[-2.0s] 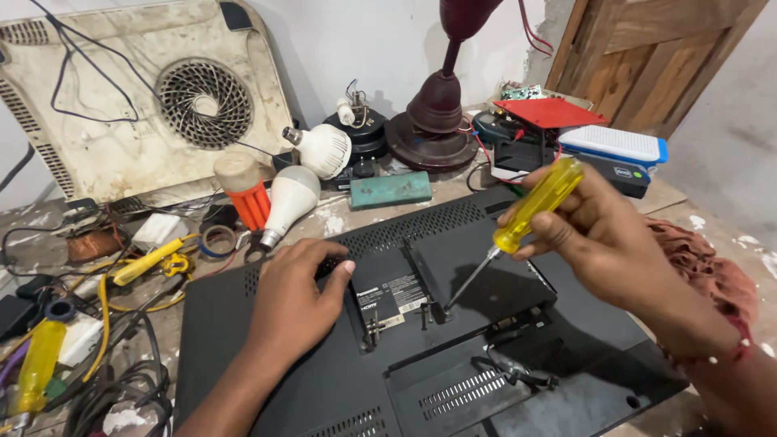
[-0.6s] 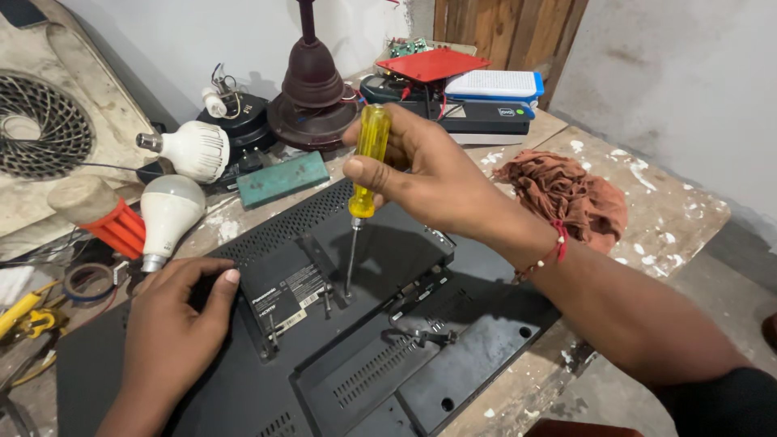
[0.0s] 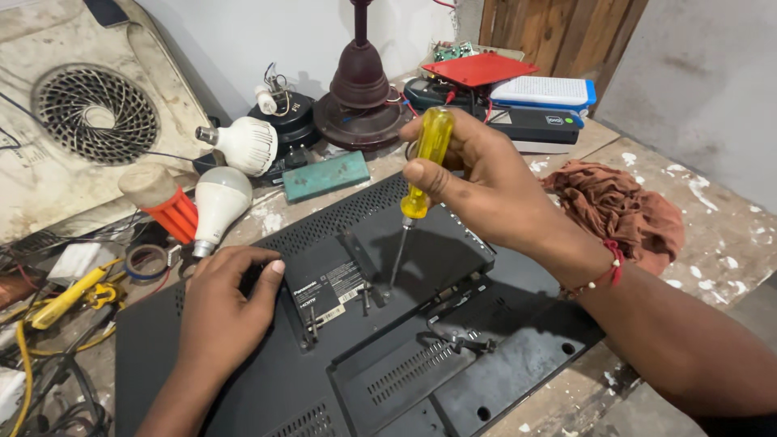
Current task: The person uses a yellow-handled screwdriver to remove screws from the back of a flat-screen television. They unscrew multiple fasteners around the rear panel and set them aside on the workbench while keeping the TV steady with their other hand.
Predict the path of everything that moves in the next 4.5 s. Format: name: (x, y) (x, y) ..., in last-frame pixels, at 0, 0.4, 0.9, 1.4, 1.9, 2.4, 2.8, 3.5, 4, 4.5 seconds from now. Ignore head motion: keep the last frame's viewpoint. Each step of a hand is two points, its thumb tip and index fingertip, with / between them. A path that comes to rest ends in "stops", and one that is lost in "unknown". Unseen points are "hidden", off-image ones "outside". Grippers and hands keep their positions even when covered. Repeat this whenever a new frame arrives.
yellow-handled screwdriver: (416, 202) (412, 202) (424, 197) (444, 197) (449, 207) (433, 198) (431, 185) (460, 179) (468, 183) (448, 170)
left hand: (276, 267)/(271, 259) (275, 268)/(270, 260) (277, 268)/(271, 260) (274, 273)/(268, 264) (270, 278)/(264, 265) (283, 266)/(278, 256) (297, 268)/(287, 254) (310, 261)/(303, 247) (307, 259)/(300, 246) (304, 259)/(297, 245)
right hand: (408, 170)/(405, 139) (407, 170)/(402, 145) (414, 170)/(418, 147) (432, 171)/(437, 145) (437, 185)/(430, 147) (418, 179)/(420, 143) (421, 158)/(420, 147) (445, 154)/(433, 134) (453, 164)/(443, 138) (436, 144)/(425, 126)

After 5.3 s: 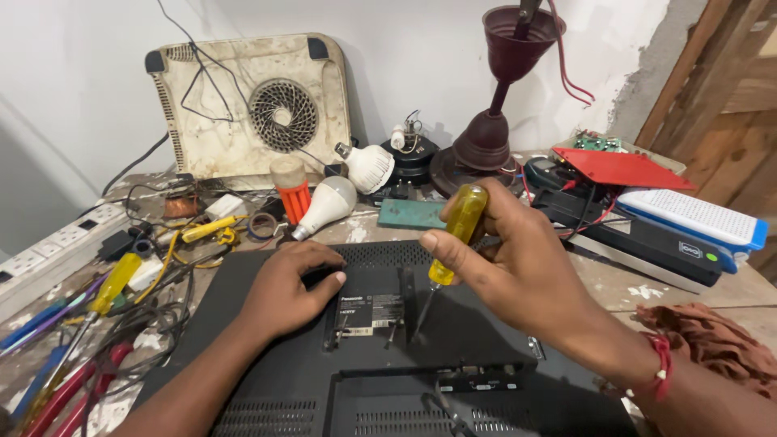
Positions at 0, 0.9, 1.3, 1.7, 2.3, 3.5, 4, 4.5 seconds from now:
yellow-handled screwdriver: (443, 267) (428, 272) (435, 283) (469, 316) (452, 387) (419, 322) (438, 329) (441, 314)
left hand: (338, 278)/(337, 265) (335, 278)/(334, 267) (339, 272)/(328, 267) (309, 281)/(314, 267) (338, 264)/(322, 261) (355, 270)/(350, 258) (394, 346)/(412, 333) (394, 335)/(398, 329)
right hand: (430, 242)/(456, 226) (413, 258)/(436, 237) (428, 270)/(457, 260) (480, 305)/(499, 304) (470, 390)/(500, 391) (415, 311)/(448, 321) (429, 311)/(459, 316) (432, 277)/(470, 271)

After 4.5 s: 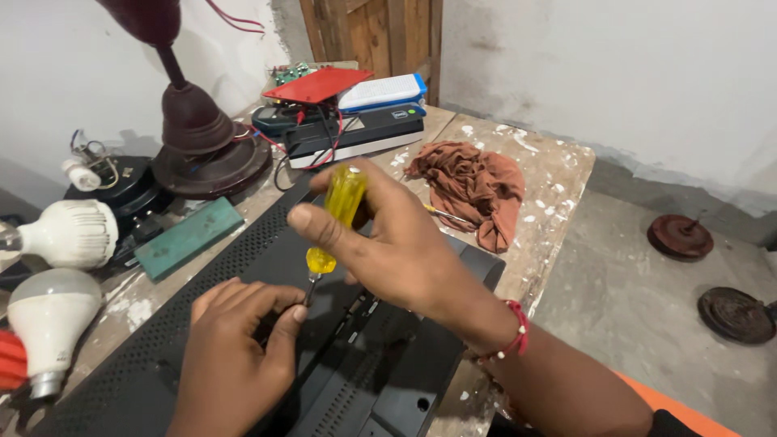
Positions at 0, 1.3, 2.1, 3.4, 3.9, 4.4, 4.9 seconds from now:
yellow-handled screwdriver: (324, 252) (289, 244) (274, 229) (264, 218) (261, 219) (259, 224) (233, 217)
left hand: (299, 311)/(297, 305) (235, 286)/(230, 268) (235, 291)/(228, 274) (235, 289)/(229, 273) stops
right hand: (302, 218)/(319, 197) (273, 204)/(289, 181) (248, 198)/(235, 127) (252, 192)/(201, 105) (252, 203)/(191, 114) (250, 205)/(200, 115) (205, 244)/(156, 158)

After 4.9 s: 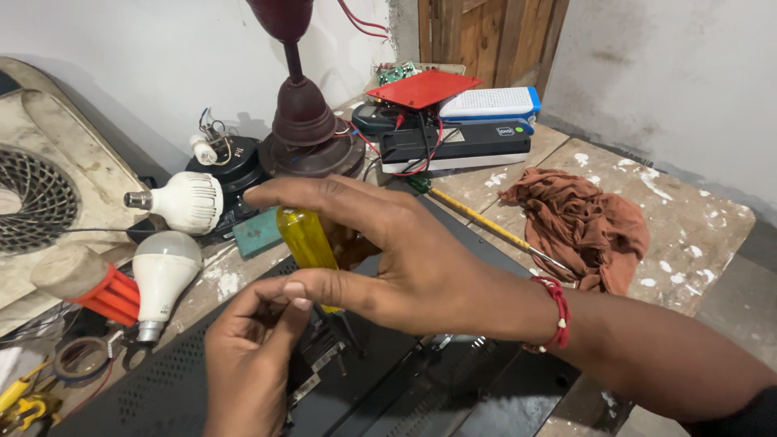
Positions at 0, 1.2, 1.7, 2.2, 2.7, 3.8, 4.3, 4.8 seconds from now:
yellow-handled screwdriver: (319, 265) (323, 283) (308, 309) (351, 300) (329, 325) (345, 289) (356, 284) (360, 281)
left hand: (304, 298)/(306, 286) (338, 324)/(340, 313) (265, 302)/(257, 280) (238, 307)/(218, 287) (237, 311)/(226, 294) (255, 299)/(237, 286) (250, 300)/(235, 291) (244, 298)/(225, 294)
right hand: (287, 293)/(256, 190) (282, 288)/(261, 204) (274, 288)/(250, 192) (328, 256)/(340, 182) (330, 271)/(312, 203) (316, 242)/(303, 190) (332, 228)/(303, 173) (334, 237)/(321, 170)

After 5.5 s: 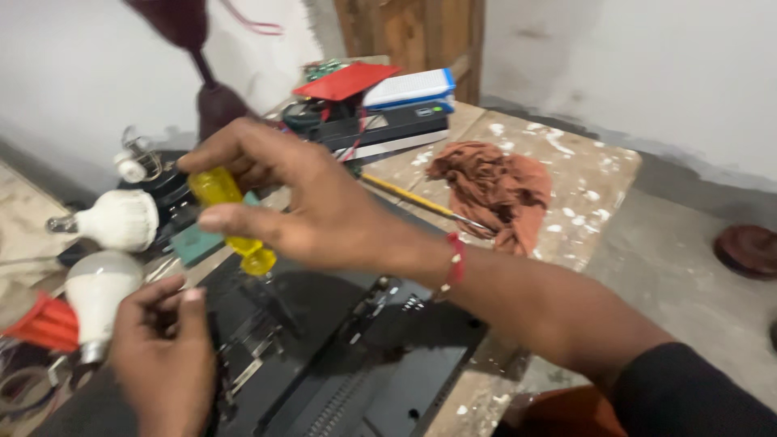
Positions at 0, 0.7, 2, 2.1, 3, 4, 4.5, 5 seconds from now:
yellow-handled screwdriver: (251, 252) (233, 236) (238, 240) (235, 241) hidden (231, 227) stops
left hand: (194, 295)/(177, 287) (210, 283)/(200, 276) (219, 272)/(207, 268) (218, 270)/(207, 268) (218, 276)/(207, 270) (226, 268)/(220, 268) stops
right hand: (202, 222)/(190, 173) (194, 202)/(168, 170) (210, 201)/(206, 197) (210, 211)/(205, 205) unknown

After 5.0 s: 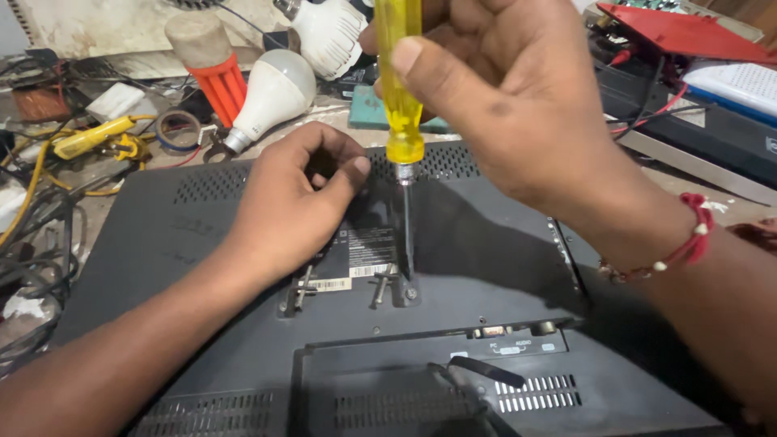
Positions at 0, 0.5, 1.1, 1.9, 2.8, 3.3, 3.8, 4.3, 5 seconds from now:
yellow-handled screwdriver: (404, 134) (403, 139) (403, 135) (399, 147) (409, 153) (417, 145) (420, 147) (414, 144) (416, 135)
left hand: (363, 166)/(354, 165) (362, 168)/(355, 166) (363, 169)/(357, 168) (362, 169)/(358, 166) (359, 170)/(357, 170) (359, 167)/(352, 173) (357, 167)/(353, 175) (358, 168)/(352, 174) (377, 181)/(369, 178)
right hand: (406, 52)/(396, 9) (390, 65)/(397, 22) (386, 65)/outside (386, 99)/(394, 3) (413, 85)/(396, 1) (401, 67)/(402, 19) (423, 57)/(396, 32) (409, 89)/(406, 13) (406, 61)/outside

